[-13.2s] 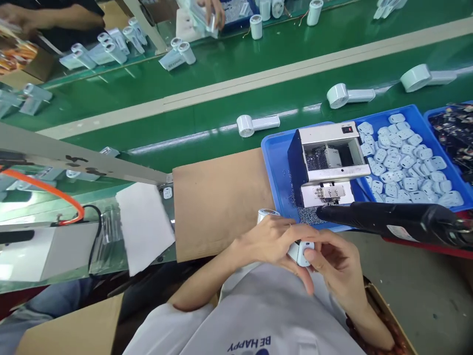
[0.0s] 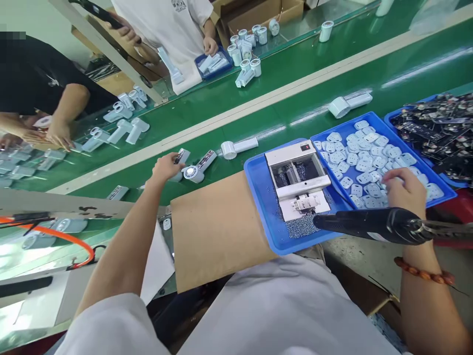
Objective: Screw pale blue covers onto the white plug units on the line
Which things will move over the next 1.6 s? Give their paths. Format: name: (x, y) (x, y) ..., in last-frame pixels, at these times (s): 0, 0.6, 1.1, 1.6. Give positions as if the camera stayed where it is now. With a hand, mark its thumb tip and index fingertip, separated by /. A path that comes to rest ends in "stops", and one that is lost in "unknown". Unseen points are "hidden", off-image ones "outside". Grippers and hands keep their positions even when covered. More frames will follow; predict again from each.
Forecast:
white plug unit: (179, 162) (210, 154) (241, 239) (256, 250)
white plug unit: (200, 168) (199, 171) (245, 219) (254, 227)
pale blue covers: hidden hidden (274, 238) (250, 234)
left hand: (187, 163)/(180, 159) (220, 163)/(208, 147) (256, 249)/(235, 214) (270, 255)/(238, 234)

